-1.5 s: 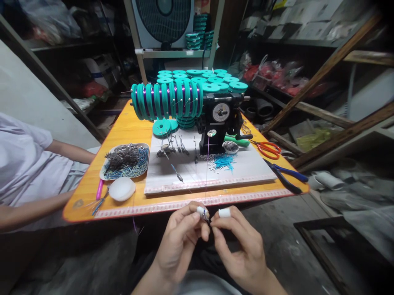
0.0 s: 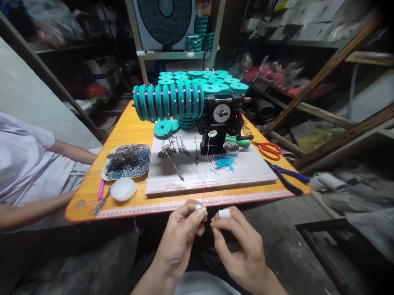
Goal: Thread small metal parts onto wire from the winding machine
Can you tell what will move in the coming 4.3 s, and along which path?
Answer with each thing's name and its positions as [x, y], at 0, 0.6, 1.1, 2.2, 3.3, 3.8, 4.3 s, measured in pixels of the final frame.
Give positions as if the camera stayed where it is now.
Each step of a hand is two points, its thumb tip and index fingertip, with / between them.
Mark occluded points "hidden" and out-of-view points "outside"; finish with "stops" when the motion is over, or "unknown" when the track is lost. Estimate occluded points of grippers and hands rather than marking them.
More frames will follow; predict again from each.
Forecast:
pink-handled needle tool: [102, 188] [102, 188] [102, 188] [102, 188] [96, 184] [173, 224] [178, 223]
thin line with sinker and small metal parts: [181, 176] [182, 177] [181, 178] [162, 186] [164, 185] [166, 187] [171, 186]
left hand: [206, 209]/[204, 215] [208, 210]/[203, 218] [204, 217]/[198, 226] [177, 226]/[178, 237] [94, 186]/[91, 176] [163, 232]/[174, 226] [167, 233]/[176, 222]
right hand: [218, 229]/[212, 231] [219, 229]/[219, 238] [215, 232]/[212, 243] [193, 218]/[169, 211] [178, 217]/[172, 225] [185, 216]/[176, 219] [188, 216]/[179, 219]

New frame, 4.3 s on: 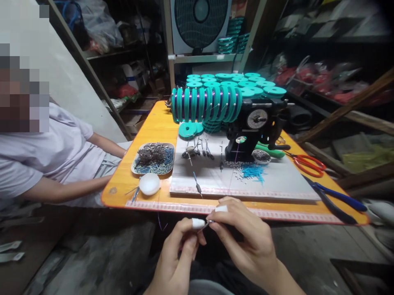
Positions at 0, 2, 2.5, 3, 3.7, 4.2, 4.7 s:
pink-handled needle tool: [204, 227] hidden [185, 268] [182, 283] hidden hidden hidden
blue-handled pliers: [332, 197] [332, 197] [336, 196] [239, 257] [200, 246] [194, 252] [195, 250]
thin line with sinker and small metal parts: [199, 188] hidden [176, 184] [179, 187] [189, 189] [184, 192] [182, 190]
right hand: [216, 222]/[209, 224] [215, 228]/[201, 230] [329, 200]/[329, 187] [246, 273]/[237, 244] [201, 261]/[199, 239] [194, 268]/[186, 263] [195, 268]/[192, 239]

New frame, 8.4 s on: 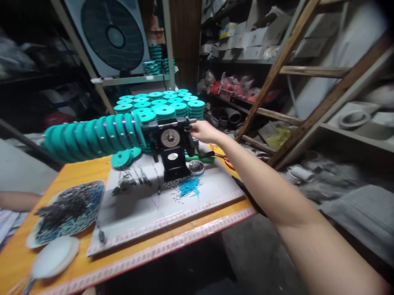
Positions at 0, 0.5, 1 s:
short grey tube: [122, 187] [122, 187] [134, 238]

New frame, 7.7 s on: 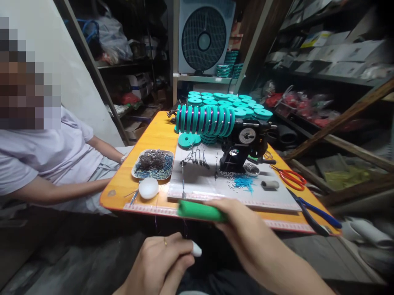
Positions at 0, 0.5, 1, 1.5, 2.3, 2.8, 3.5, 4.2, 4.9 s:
green tube: [202, 212] [200, 174] [185, 170] [196, 199] [176, 198] [187, 199] [189, 200] [186, 234] [175, 207]
thin line with sinker and small metal parts: [183, 196] [183, 189] [183, 181] [182, 173] hidden hidden [162, 197] [195, 205] [189, 202]
left hand: [187, 256]/[198, 255] [177, 164]/[178, 185] [191, 177]/[186, 189] [191, 213]/[186, 217] [184, 211]/[180, 224] [180, 223]/[172, 232] [156, 264]/[155, 266] [154, 249]/[160, 268] [180, 222]/[180, 222]
right hand: [230, 222]/[210, 203] [200, 183]/[192, 176] [192, 177]/[188, 164] [196, 206]/[185, 189] [191, 207]/[176, 190] [190, 207]/[180, 185] [200, 209]/[190, 194] [191, 227]/[186, 259] [180, 214]/[170, 217]

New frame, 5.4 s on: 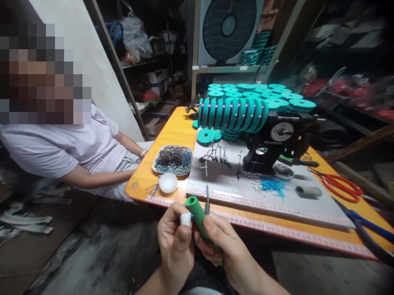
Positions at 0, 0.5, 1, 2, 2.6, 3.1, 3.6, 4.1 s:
green tube: [200, 218] [198, 210] [193, 203] [291, 199] [290, 158] [297, 169] stops
thin line with sinker and small metal parts: [207, 207] [208, 205] [203, 203] hidden hidden [196, 190] [212, 197] [216, 198]
left hand: [186, 226]/[187, 234] [179, 217]/[190, 238] [169, 207]/[184, 222] unknown
right hand: [203, 215]/[198, 239] [200, 213]/[199, 235] [195, 210]/[196, 224] [300, 207]/[284, 194] [300, 144]/[301, 147] [265, 223]/[251, 207] [211, 240]/[205, 241] [212, 241]/[206, 244]

